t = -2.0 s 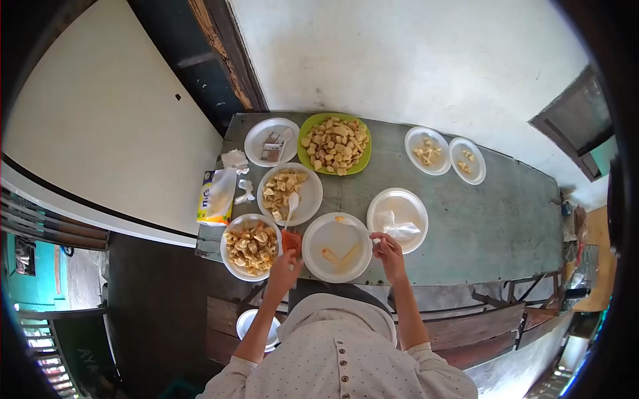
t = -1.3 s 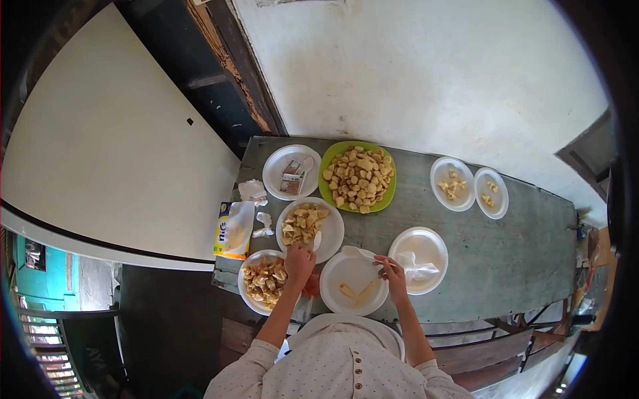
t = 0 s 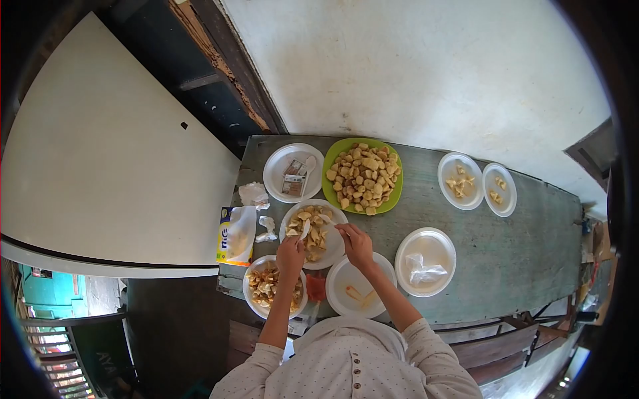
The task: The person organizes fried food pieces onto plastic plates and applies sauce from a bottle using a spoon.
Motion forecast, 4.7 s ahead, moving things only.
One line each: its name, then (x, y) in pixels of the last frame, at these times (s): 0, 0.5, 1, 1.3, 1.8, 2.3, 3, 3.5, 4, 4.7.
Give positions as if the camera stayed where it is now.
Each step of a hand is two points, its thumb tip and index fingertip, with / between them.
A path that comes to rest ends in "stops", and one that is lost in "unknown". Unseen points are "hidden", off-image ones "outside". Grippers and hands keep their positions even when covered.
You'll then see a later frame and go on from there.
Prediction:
white plastic spoon: (305, 230) (307, 231) (318, 231) (335, 274) (352, 309) (354, 312) (354, 313) (354, 311) (321, 293) (288, 245)
white plastic spoon: (332, 222) (333, 225) (354, 232) (379, 273) (379, 304) (388, 310) (385, 314) (384, 315) (386, 293) (334, 237)
left hand: (300, 241)/(299, 235) (301, 242)/(300, 237) (313, 243)/(309, 235) (328, 281)/(326, 274) (343, 315)/(343, 308) (347, 318)/(346, 312) (346, 318)/(345, 314) (346, 317)/(345, 313) (316, 301)/(314, 295) (282, 255)/(281, 253)
right hand: (342, 231)/(338, 228) (347, 228)/(340, 228) (378, 232)/(367, 233) (401, 272)/(391, 273) (398, 304)/(389, 304) (402, 315)/(397, 313) (397, 320)/(393, 317) (395, 321)/(391, 318) (400, 302)/(395, 296) (352, 239)/(347, 235)

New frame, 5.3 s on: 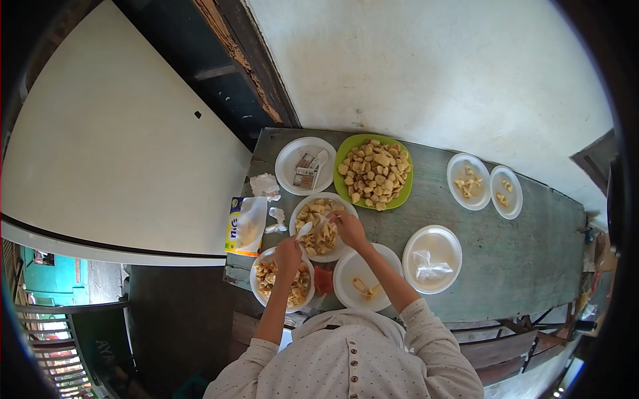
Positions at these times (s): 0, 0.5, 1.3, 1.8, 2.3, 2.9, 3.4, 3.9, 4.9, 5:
white plastic spoon: (303, 231) (311, 233) (309, 232) (312, 234) (299, 227) (328, 247) (361, 281) stops
white plastic spoon: (326, 218) (342, 222) (331, 223) (335, 227) (326, 227) (359, 243) (390, 281) stops
left hand: (297, 240)/(297, 240) (303, 244)/(303, 239) (305, 240)/(304, 242) (306, 248)/(305, 245) (294, 241)/(292, 235) (320, 262)/(321, 253) (352, 290)/(354, 283) stops
right hand: (333, 217)/(331, 216) (369, 222)/(359, 222) (331, 222)/(333, 224) (354, 225)/(345, 226) (341, 226)/(334, 225) (381, 245)/(370, 244) (407, 279)/(398, 279) (409, 284)/(404, 282) stops

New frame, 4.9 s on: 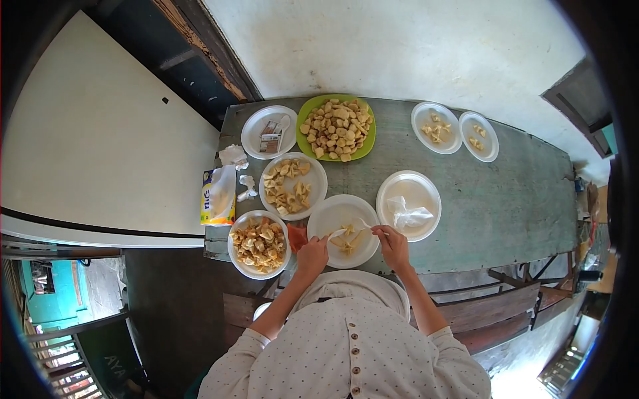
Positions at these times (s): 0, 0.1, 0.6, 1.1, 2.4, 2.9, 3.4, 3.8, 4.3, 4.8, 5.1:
white plastic spoon: (334, 234) (332, 234) (264, 201) (260, 194) (260, 190) (267, 193) (272, 198) (273, 201) (292, 196) (329, 218) (328, 217)
white plastic spoon: (366, 225) (365, 223) (293, 186) (287, 178) (304, 175) (289, 182) (293, 181) (298, 188) (333, 189) (362, 216) (366, 220)
left hand: (324, 246)/(326, 238) (322, 246)/(324, 237) (262, 215)/(261, 212) (258, 210)/(258, 211) (257, 205)/(258, 201) (261, 208)/(262, 204) (266, 214)/(266, 207) (269, 215)/(269, 209) (284, 213)/(284, 201) (318, 230)/(321, 222) (317, 230)/(321, 222)
right hand: (380, 231)/(376, 230) (379, 230)/(374, 229) (305, 192)/(302, 190) (293, 186)/(291, 183) (318, 175)/(314, 175) (298, 179)/(293, 179) (308, 176)/(301, 179) (311, 181)/(304, 185) (357, 186)/(346, 188) (378, 222)/(371, 220) (380, 224)/(375, 220)

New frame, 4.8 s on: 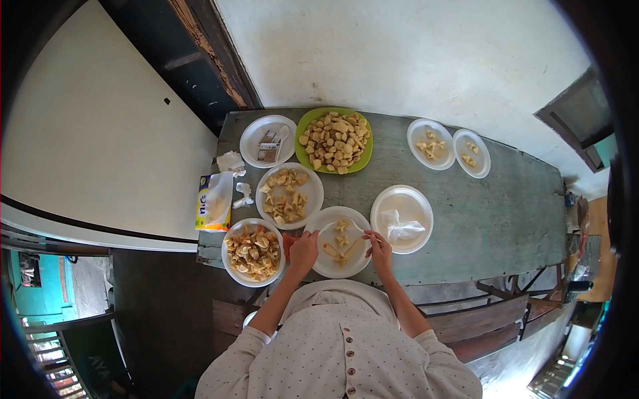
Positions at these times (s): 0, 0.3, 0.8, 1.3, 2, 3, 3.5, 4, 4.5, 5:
white plastic spoon: (324, 228) (324, 228) (326, 229) (322, 234) (326, 248) (328, 258) (328, 244) (328, 244) (328, 228) (332, 228)
white plastic spoon: (357, 227) (361, 232) (361, 235) (367, 243) (366, 249) (364, 254) (362, 242) (363, 242) (361, 228) (360, 227)
left hand: (313, 240)/(317, 232) (312, 240)/(317, 232) (314, 242)/(319, 235) (310, 244)/(313, 237) (312, 256)/(315, 252) (315, 263)/(317, 262) (315, 251)/(318, 249) (315, 251)/(318, 248) (316, 239)/(318, 233) (321, 238)/(324, 232)
right hand: (373, 234)/(366, 232) (375, 236)/(370, 232) (373, 241)/(368, 239) (381, 245)/(375, 245) (380, 249)/(375, 250) (378, 250)/(372, 254) (377, 242)/(372, 243) (379, 242)/(373, 243) (373, 234)/(369, 232) (373, 234)/(368, 231)

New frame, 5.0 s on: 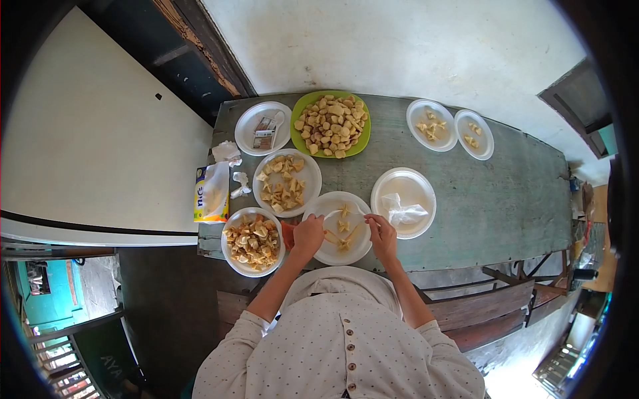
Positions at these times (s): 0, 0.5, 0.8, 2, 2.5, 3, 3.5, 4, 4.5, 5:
white plastic spoon: (330, 214) (332, 215) (326, 210) (305, 208) (272, 202) (271, 194) stops
white plastic spoon: (359, 212) (356, 209) (365, 213) (368, 211) (306, 190) stops
white plastic plate with a few fried pieces: (338, 228) (338, 228) (338, 228) (338, 228) (338, 228) (338, 228) (338, 228) (342, 239) (377, 270) (440, 260)
left hand: (320, 225)/(322, 219) (321, 226)/(323, 220) (314, 222)/(315, 217) (298, 215)/(298, 210) (264, 214)/(264, 210) (262, 200)/(260, 191) (287, 242)/(283, 244) (298, 251)/(295, 251) (327, 237)/(325, 235) (351, 222)/(350, 220)
right hand: (372, 219)/(368, 216) (368, 217)/(364, 215) (378, 220)/(374, 218) (382, 220)/(377, 218) (316, 195)/(313, 191) (329, 203)/(335, 185) (373, 247)/(378, 237) (370, 253)/(376, 248) (400, 286)/(406, 282) (454, 279)/(459, 275)

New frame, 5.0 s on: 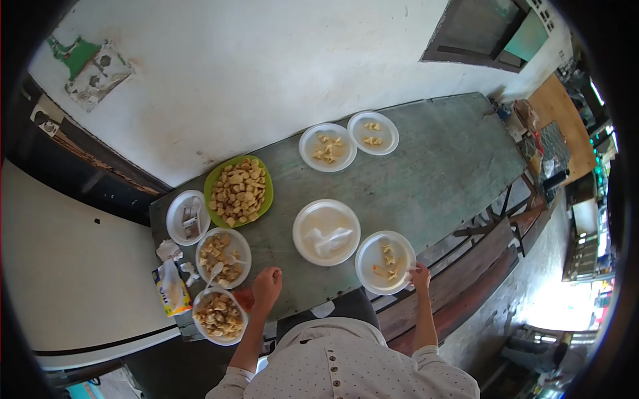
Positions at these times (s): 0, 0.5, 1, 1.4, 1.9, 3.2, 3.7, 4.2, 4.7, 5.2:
white plastic plate with a few fried pieces: (385, 262) (434, 174) (419, 128) (410, 121) stops
white tissue: (329, 240) (329, 240) (329, 240) (329, 240) (325, 237) (333, 249) (349, 238) (335, 216) (310, 235) (321, 245)
left hand: (279, 273)/(278, 272) (341, 235)/(339, 234) (347, 215)/(345, 214) (346, 215)/(344, 215) (330, 237)/(324, 232) (286, 308)/(284, 301) (305, 265)/(291, 254) (307, 252)/(292, 239) (307, 252)/(292, 239) (304, 258)/(294, 243)
right hand: (410, 270)/(414, 264) (446, 193)/(449, 192) (429, 146)/(434, 148) (422, 137)/(424, 139) (412, 194)/(410, 190) (336, 250)/(331, 237) (347, 227)/(345, 219) (323, 215)/(321, 209) (305, 233)/(300, 232) (311, 255)/(308, 254)

